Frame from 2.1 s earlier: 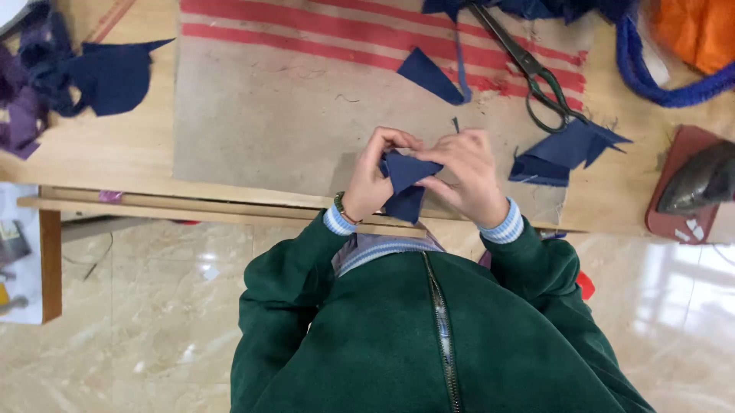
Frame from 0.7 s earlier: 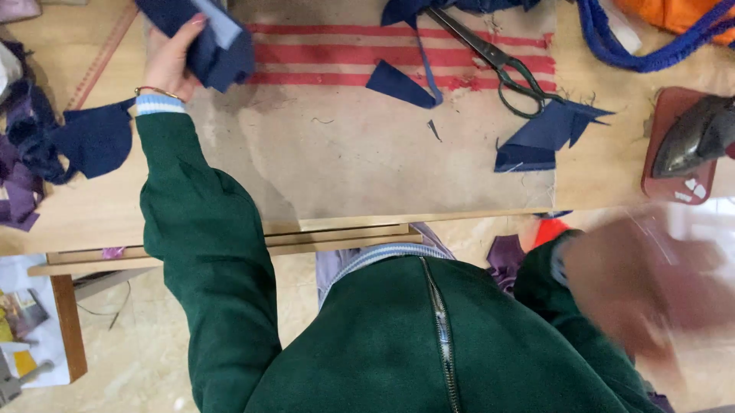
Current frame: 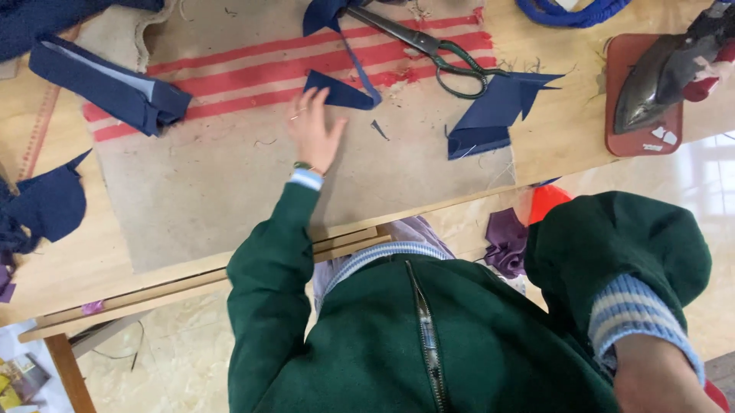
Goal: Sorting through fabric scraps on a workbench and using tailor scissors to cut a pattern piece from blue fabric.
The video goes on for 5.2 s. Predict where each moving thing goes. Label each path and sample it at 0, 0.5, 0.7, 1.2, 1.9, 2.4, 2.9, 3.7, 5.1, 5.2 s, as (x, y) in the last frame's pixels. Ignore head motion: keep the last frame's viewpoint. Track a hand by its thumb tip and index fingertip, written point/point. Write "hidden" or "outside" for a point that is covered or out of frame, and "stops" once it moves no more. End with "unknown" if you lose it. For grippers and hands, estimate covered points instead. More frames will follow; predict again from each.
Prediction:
long thin blue scrap with triangular end: (350, 87) (397, 129) (389, 115) (272, 97) (266, 164) (260, 210) (256, 208) (225, 175) (246, 180) (250, 180)
twisted blue fabric scrap: (325, 14) (325, 14) (325, 14) (325, 14) (245, 139) (252, 187) (245, 98) (277, 58) stops
left hand: (344, 116)/(329, 89) (412, 193)/(410, 187) (379, 169)/(384, 158) (219, 160)/(217, 163) (251, 219)/(249, 218) (193, 244)/(195, 244) (251, 222)/(200, 208) (181, 210)/(179, 211) (169, 223)/(160, 221) (174, 224)/(174, 225)
right hand: (550, 265)/(558, 202) (519, 179)/(527, 131) (461, 118)/(466, 73) (402, 26)/outside (292, 139)/(256, 110) (278, 176)/(257, 156) (259, 98)/(260, 99) (269, 139)/(274, 137) (291, 127)/(297, 90) (285, 146)/(284, 105)

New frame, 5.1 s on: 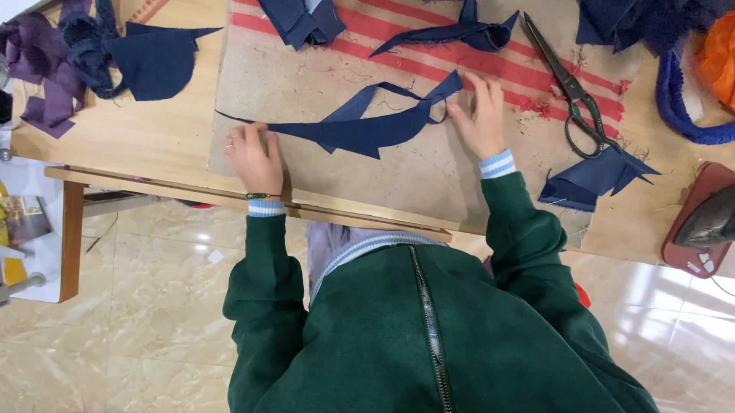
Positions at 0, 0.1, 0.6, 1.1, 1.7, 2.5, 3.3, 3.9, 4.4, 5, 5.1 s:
long thin blue scrap with triangular end: (367, 130) (367, 131) (341, 139) (416, 48) (241, 173) hidden hidden hidden (207, 154) (210, 242) (192, 232)
twisted blue fabric scrap: (462, 32) (462, 32) (462, 32) (416, 30) hidden hidden hidden hidden hidden hidden hidden
rounded blue fabric piece: (157, 63) (157, 63) (157, 63) (157, 63) (157, 63) (157, 63) (181, 66) (360, 143) (341, 131) stops
left hand: (270, 133)/(263, 127) (275, 136)/(275, 138) (316, 148)/(313, 147) (306, 150)/(295, 130) (235, 173)/(234, 164) (182, 99)/(189, 98) (216, 113)/(189, 77) (344, 181)/(351, 175) (212, 150)/(201, 138) (191, 231)/(202, 238) (172, 221)/(184, 226)
right hand: (446, 103)/(465, 73) (417, 117)/(437, 79) (348, 134)/(351, 125) (427, 69)/(425, 57) (278, 201)/(255, 187) (301, 198)/(281, 176) (325, 132)/(314, 133) (384, 94)/(357, 100) (457, 113)/(450, 102) (432, 119)/(429, 108) (431, 118)/(429, 107)

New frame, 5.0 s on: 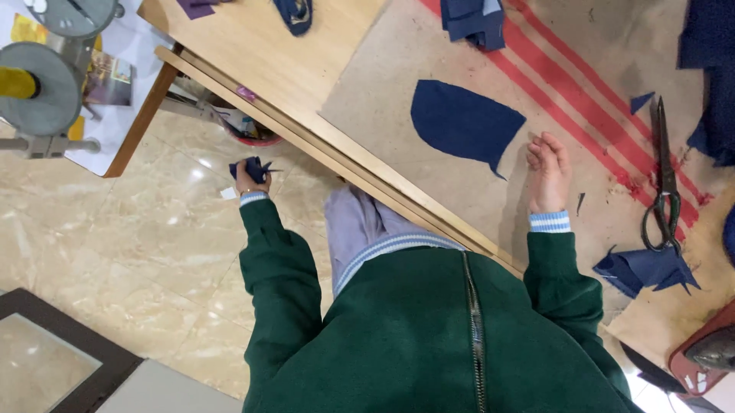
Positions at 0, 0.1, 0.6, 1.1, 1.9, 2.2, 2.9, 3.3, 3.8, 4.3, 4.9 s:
long thin blue scrap with triangular end: (253, 171) (242, 154) hidden hidden hidden hidden hidden hidden hidden hidden hidden
rounded blue fabric piece: (465, 122) (465, 122) (465, 122) (477, 106) (469, 101) (444, 103) (404, 64) stops
angular frayed blue fabric piece: (641, 271) (641, 271) (641, 271) (641, 271) (516, 166) (508, 163) (519, 163) (514, 138) (527, 146) (585, 138) (578, 140)
small blue fabric triangle: hidden hidden hidden hidden (657, 264) (591, 251) (686, 248) (686, 248) (667, 247) hidden hidden
left hand: (243, 153)/(245, 164) (230, 135)/(235, 145) (229, 101)/(205, 104) (467, 136)/(461, 105) (466, 134)/(468, 95) (418, 94)/(408, 92) (495, 144)/(489, 120) (483, 100)/(473, 103) (500, 140)/(521, 123) (524, 139)/(537, 106) (445, 118)/(447, 109)
right hand: (543, 144)/(544, 133) (541, 143)/(544, 132) (536, 147)/(539, 136) (587, 232)/(616, 222) (596, 207)/(612, 198) (570, 246)/(577, 250) (596, 163)/(602, 158) (630, 93)/(629, 97) (630, 237)/(651, 235) (625, 194)/(627, 195) (625, 95)/(621, 97)

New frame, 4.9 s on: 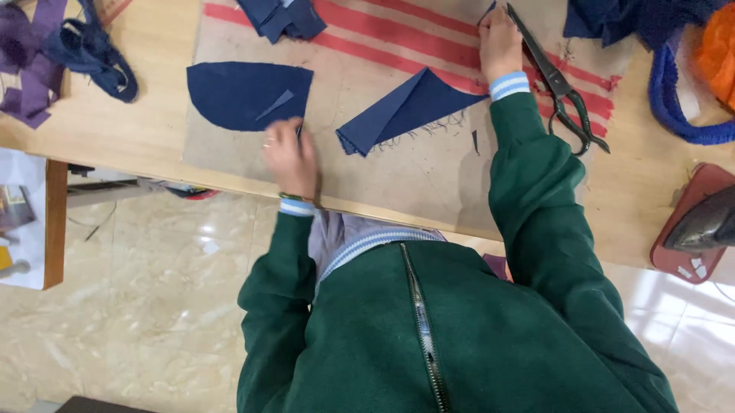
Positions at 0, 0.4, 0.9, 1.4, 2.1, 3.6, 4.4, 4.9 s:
rounded blue fabric piece: (248, 94) (248, 94) (248, 94) (248, 94) (248, 94) (382, 146) (384, 134) (381, 134)
angular frayed blue fabric piece: (408, 109) (408, 109) (408, 109) (384, 118) (401, 116) (423, 47) stops
small blue fabric triangle: (487, 13) (484, 13) (338, 159) (215, 202) hidden hidden hidden hidden
narrow blue fabric sliver: (276, 104) (283, 120) hidden hidden hidden hidden hidden hidden
left hand: (302, 130)/(300, 121) (292, 113)/(291, 119) (321, 138)/(328, 135) (192, 195)/(195, 194) (134, 134)/(102, 135) (336, 156)/(339, 152) (337, 139)/(326, 139) (335, 141)/(323, 145)
right hand: (489, 25)/(486, 28) (489, 25)/(487, 27) (327, 148)/(329, 147) (337, 127)/(331, 127) (378, 127)/(378, 112) (421, 178)/(421, 169) (430, 141)/(437, 147) (427, 136)/(436, 141)

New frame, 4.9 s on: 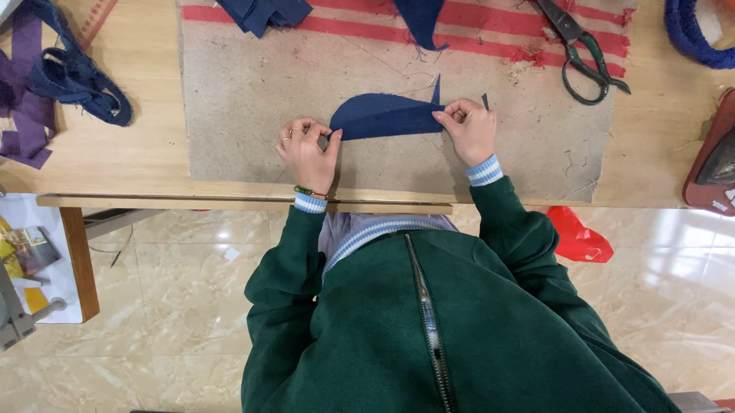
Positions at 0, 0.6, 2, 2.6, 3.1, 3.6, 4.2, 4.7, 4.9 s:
left hand: (339, 132)/(328, 138) (339, 132)/(333, 123) (339, 124)/(329, 131) (392, 145)/(400, 127) (373, 161)/(356, 125) (371, 155)/(340, 128) (404, 145)/(370, 124) (418, 117)/(354, 124) (423, 120)/(355, 124)
right hand: (434, 110)/(444, 114) (413, 145)/(410, 120) (370, 175)/(373, 134) (396, 167)/(400, 131) (413, 163)/(422, 126) (426, 163)/(426, 129) (446, 158)/(433, 126) (455, 152)/(438, 122) (489, 125)/(480, 93)

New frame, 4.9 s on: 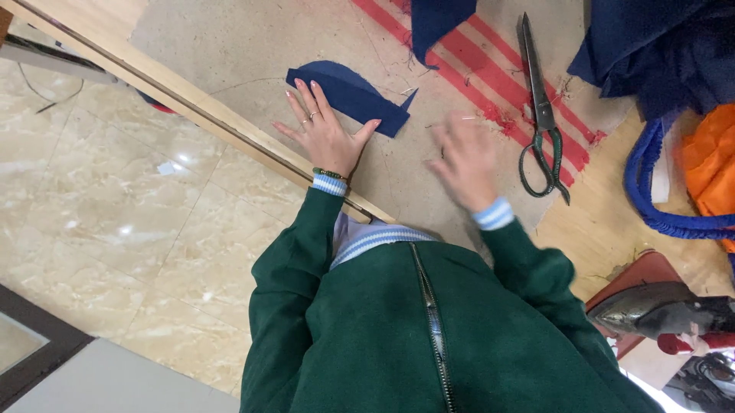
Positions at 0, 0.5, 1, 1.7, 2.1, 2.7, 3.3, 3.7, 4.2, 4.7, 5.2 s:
tailor scissors: (542, 112) (542, 112) (523, 156) (459, 148) (450, 142) (450, 143) (446, 143) (448, 143) (442, 139) (438, 138) (419, 129)
right hand: (434, 156)/(441, 123) (534, 171)/(567, 137) (532, 213)/(516, 169) (483, 172)/(466, 146) (480, 170)/(459, 140) (481, 173)/(457, 142) (474, 171)/(454, 141) (475, 168)/(457, 144) (466, 162)/(450, 139) (459, 159)/(445, 140) (439, 152)/(427, 134)

